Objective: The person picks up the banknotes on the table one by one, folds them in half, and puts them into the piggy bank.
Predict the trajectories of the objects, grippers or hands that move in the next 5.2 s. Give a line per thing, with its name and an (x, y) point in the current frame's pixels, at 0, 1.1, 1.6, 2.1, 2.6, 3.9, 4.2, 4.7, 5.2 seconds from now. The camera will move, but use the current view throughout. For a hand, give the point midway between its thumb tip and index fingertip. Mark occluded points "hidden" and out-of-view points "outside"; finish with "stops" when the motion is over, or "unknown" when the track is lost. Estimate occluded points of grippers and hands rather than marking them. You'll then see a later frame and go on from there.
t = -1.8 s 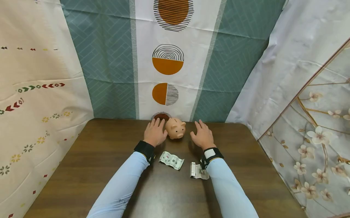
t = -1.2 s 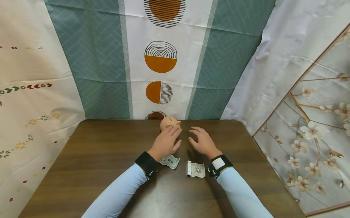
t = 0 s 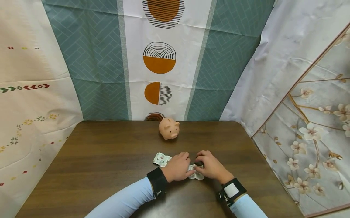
pale green banknote: (196, 172) (194, 173) (191, 166) (182, 158) (173, 145) (168, 141) (167, 139) stops
left hand: (190, 168) (187, 171) (182, 165) (173, 157) (161, 142) (153, 141) (152, 139) stops
right hand: (193, 166) (194, 171) (192, 163) (185, 157) (179, 146) (177, 139) (178, 140) (180, 137) (180, 137)

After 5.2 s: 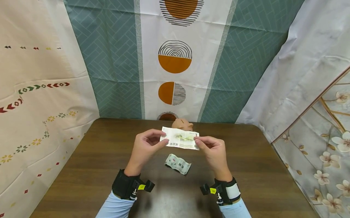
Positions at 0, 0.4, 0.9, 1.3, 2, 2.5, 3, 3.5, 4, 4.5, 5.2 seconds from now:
pale green banknote: (180, 139) (181, 138) (181, 138) (180, 148) (180, 149) (184, 140) (183, 140) (183, 139) (183, 145) (183, 149) (183, 153)
left hand: (165, 139) (165, 136) (165, 137) (169, 142) (172, 143) (171, 136) (173, 138) (174, 140) (176, 143) (176, 144) (178, 147)
right hand: (194, 140) (194, 136) (194, 137) (190, 145) (185, 154) (188, 144) (188, 143) (189, 140) (188, 144) (187, 144) (185, 147)

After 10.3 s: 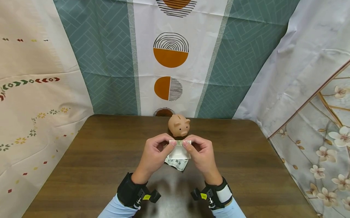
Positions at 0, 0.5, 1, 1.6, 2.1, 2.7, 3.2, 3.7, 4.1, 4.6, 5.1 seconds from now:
pale green banknote: (179, 150) (180, 149) (179, 149) (180, 151) (180, 153) (178, 145) (179, 142) (179, 140) (180, 142) (179, 146) (179, 145)
left hand: (174, 144) (173, 143) (173, 143) (175, 146) (176, 148) (172, 142) (169, 141) (169, 140) (168, 141) (167, 142) (171, 143)
right hand: (181, 144) (183, 143) (182, 144) (181, 145) (178, 146) (182, 146) (185, 141) (187, 140) (189, 141) (189, 143) (185, 144)

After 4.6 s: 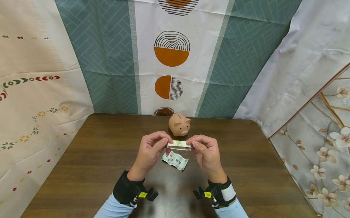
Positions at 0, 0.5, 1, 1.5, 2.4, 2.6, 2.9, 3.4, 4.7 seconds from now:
left hand: (168, 142) (171, 143) (176, 146) (177, 148) (176, 146) (175, 146) (174, 145) (173, 144) (177, 148)
right hand: (189, 143) (185, 144) (182, 145) (180, 148) (182, 147) (183, 146) (183, 145) (183, 145) (182, 148)

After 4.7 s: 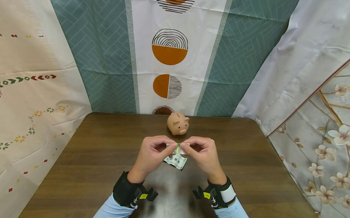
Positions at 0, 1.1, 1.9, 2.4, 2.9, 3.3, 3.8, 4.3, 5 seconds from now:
pale green banknote: (178, 149) (179, 149) (179, 142) (181, 143) (180, 145) (180, 145) (179, 145) (179, 145) (181, 140)
right hand: (180, 147) (180, 146) (180, 142) (180, 144) (178, 147) (179, 146) (180, 145) (182, 144) (187, 136)

